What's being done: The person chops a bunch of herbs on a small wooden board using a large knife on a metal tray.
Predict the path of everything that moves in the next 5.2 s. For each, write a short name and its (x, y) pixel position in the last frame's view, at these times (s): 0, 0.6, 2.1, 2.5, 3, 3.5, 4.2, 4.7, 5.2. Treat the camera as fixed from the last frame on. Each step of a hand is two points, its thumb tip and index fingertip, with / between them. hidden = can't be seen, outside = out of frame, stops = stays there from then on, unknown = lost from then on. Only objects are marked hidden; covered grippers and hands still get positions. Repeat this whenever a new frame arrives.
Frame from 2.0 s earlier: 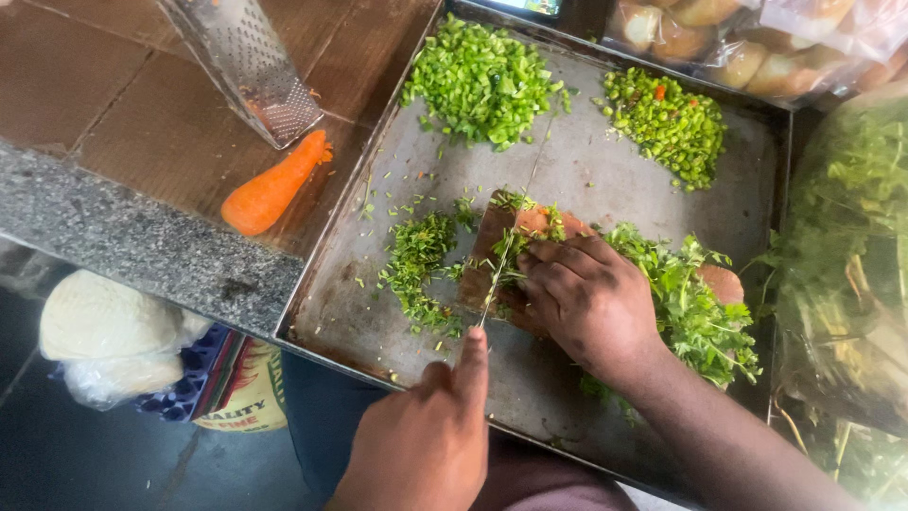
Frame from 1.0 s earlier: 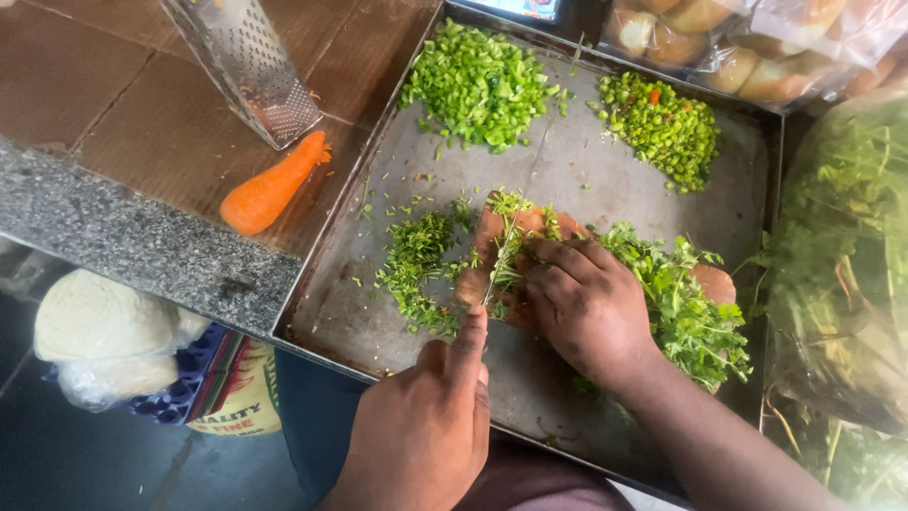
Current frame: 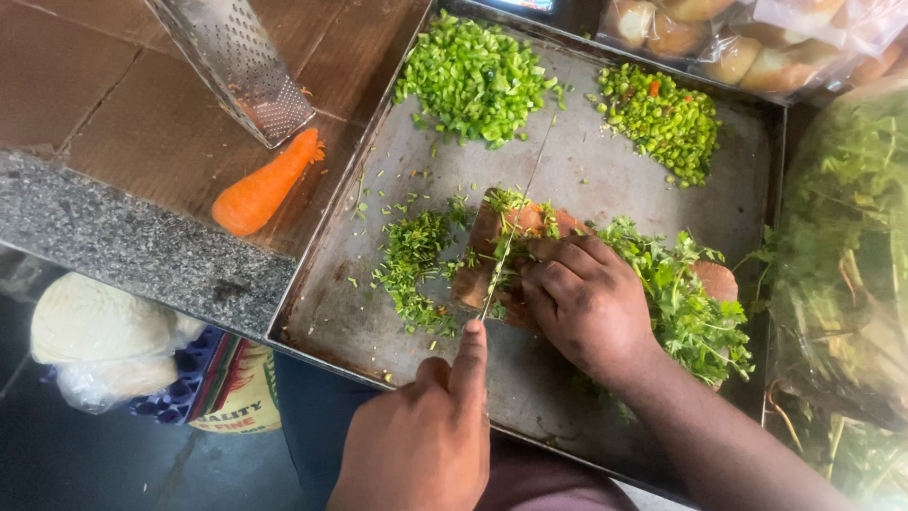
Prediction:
large kitchen knife: (516, 224) (515, 218) (469, 213) (508, 222) (516, 223) (522, 222) (524, 219) (527, 218) (512, 232)
left hand: (471, 410)/(467, 319) (479, 400)/(471, 314) (457, 381)/(447, 302) (484, 396)/(471, 313) (482, 414)/(474, 320) (484, 405)/(480, 320) (491, 395)/(486, 320) (490, 392)/(487, 316) (462, 414)/(464, 325)
right hand: (531, 282)/(529, 269) (527, 283)/(526, 271) (520, 298)/(523, 270) (532, 298)/(521, 269) (536, 289)/(532, 273) (533, 284)/(535, 277) (541, 284)/(535, 269) (538, 283)/(531, 266) (532, 299)/(522, 270)

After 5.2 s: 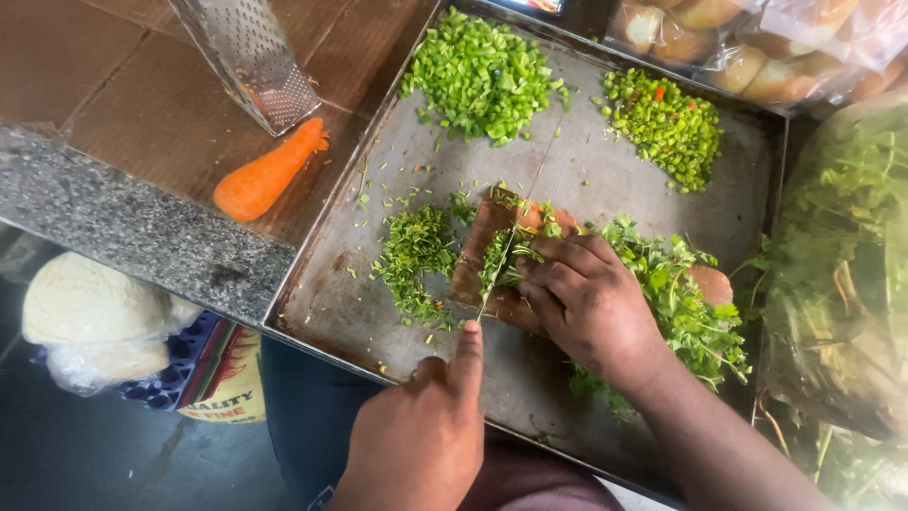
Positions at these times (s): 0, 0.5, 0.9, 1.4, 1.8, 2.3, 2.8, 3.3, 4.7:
large kitchen knife: (515, 227) (494, 227) (531, 221) (535, 224) (535, 219) (523, 237) (528, 229) (489, 219) (530, 244)
left hand: (458, 406)/(463, 318) (464, 402)/(454, 315) (485, 411)/(483, 319) (489, 412)/(487, 319) (498, 402)/(496, 320) (478, 429)/(478, 342) (482, 406)/(483, 325) (460, 403)/(454, 314) (488, 426)/(487, 340)
right hand: (532, 294)/(523, 265) (530, 287)/(544, 250) (540, 290)/(531, 267) (540, 286)/(539, 277) (540, 287)/(537, 276) (539, 291)/(535, 276) (539, 300)/(527, 272) (541, 304)/(529, 278) (547, 299)/(540, 286)

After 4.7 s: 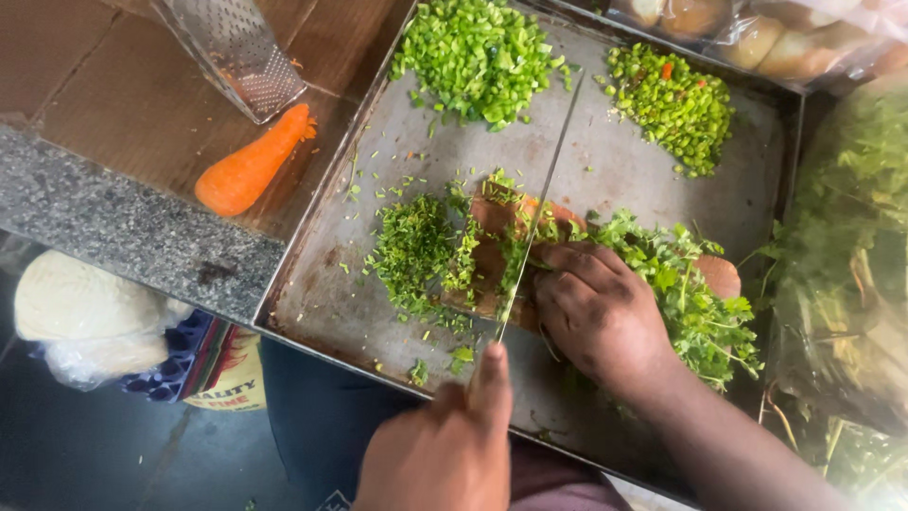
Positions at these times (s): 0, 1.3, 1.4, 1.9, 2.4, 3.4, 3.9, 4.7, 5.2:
large kitchen knife: (531, 238) (450, 205) (457, 207) (498, 200) (492, 220) (495, 204) (498, 220) (495, 227) (483, 203)
bunch of leafy green herbs: (650, 294) (609, 287) stops
left hand: (488, 426)/(486, 338) (437, 387)/(422, 300) (447, 384)/(428, 301) (462, 396)/(456, 302) (452, 418)/(455, 321) (465, 391)/(454, 300) (465, 416)/(456, 318) (462, 413)/(457, 325) (458, 384)/(447, 290)
right hand: (547, 296)/(541, 283) (524, 285)/(505, 256) (516, 277)/(497, 256) (515, 274)/(510, 260) (511, 268)/(514, 261) (520, 275)/(513, 266) (520, 268)/(515, 260) stops

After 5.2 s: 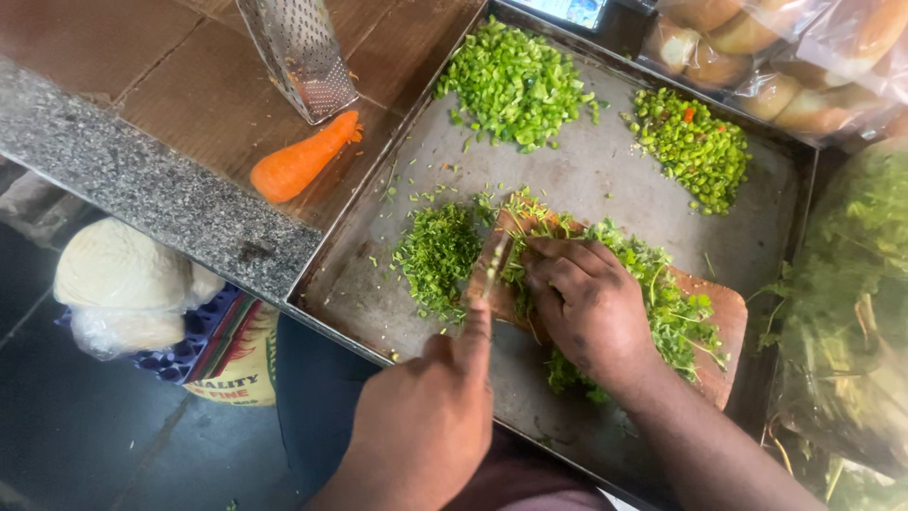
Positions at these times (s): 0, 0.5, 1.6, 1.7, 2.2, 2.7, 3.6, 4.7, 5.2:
large kitchen knife: (514, 213) (530, 216) (526, 237) (527, 220) (523, 207) (541, 216) (542, 199) (539, 231) (545, 211)
left hand: (473, 381)/(472, 291) (484, 389)/(487, 305) (483, 418)/(486, 337) (483, 394)/(491, 315) (481, 378)/(478, 287) (486, 393)/(488, 312) (500, 365)/(506, 294) (488, 414)/(488, 329) (491, 381)/(499, 308)

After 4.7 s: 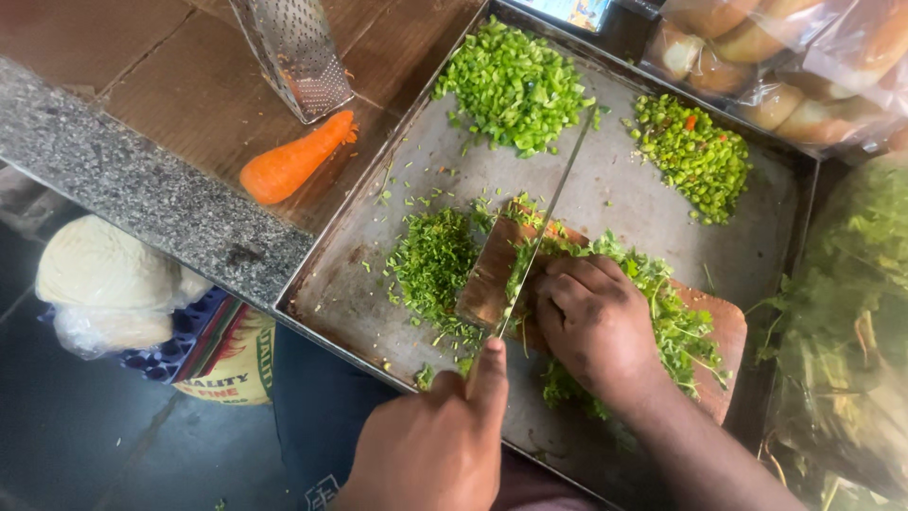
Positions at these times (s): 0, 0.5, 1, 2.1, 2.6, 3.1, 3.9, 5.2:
large kitchen knife: (539, 241) (546, 222) (499, 201) (541, 224) (533, 251) (545, 217) (453, 203) (539, 252)
left hand: (484, 426)/(485, 339) (487, 393)/(496, 319) (467, 361)/(467, 286) (483, 393)/(489, 317) (475, 435)/(479, 351) (495, 370)/(502, 298) (426, 368)/(418, 294) (470, 428)/(480, 344)
right hand: (546, 296)/(545, 289) (543, 303)/(541, 292) (534, 326)/(534, 276) (539, 299)/(536, 282) (544, 294)/(544, 283) (537, 291)/(539, 276) (520, 315)/(535, 270) (550, 295)/(549, 283)

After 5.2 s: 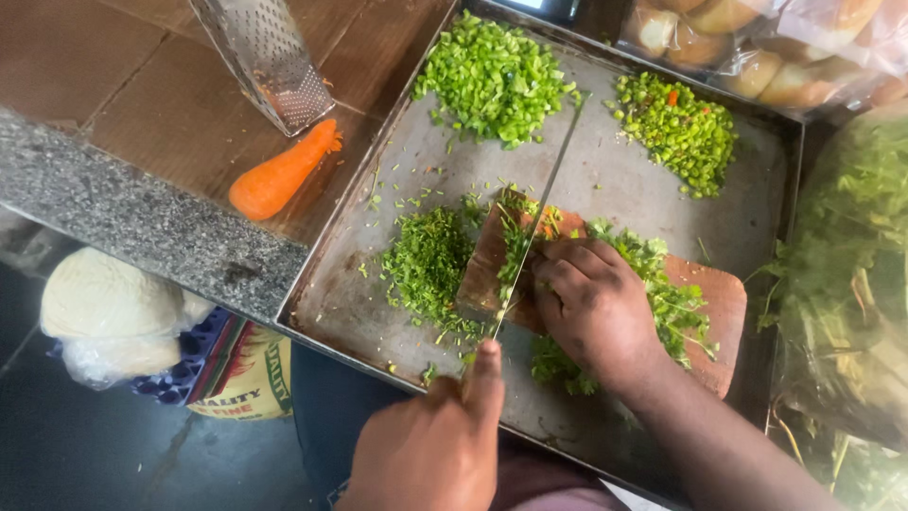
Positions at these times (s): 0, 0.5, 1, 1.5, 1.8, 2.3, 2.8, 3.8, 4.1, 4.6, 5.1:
large kitchen knife: (529, 241) (545, 191) (533, 210) (542, 217) (547, 211) (546, 210) (523, 198) (546, 228) (557, 205) (543, 229) (465, 206)
left hand: (477, 423)/(479, 338) (493, 361)/(499, 295) (486, 395)/(487, 304) (498, 400)/(496, 313) (502, 382)/(501, 309) (497, 379)/(501, 308) (484, 362)/(481, 282) (498, 411)/(501, 324) (501, 374)/(505, 300) (488, 398)/(498, 315) (445, 366)/(439, 289)

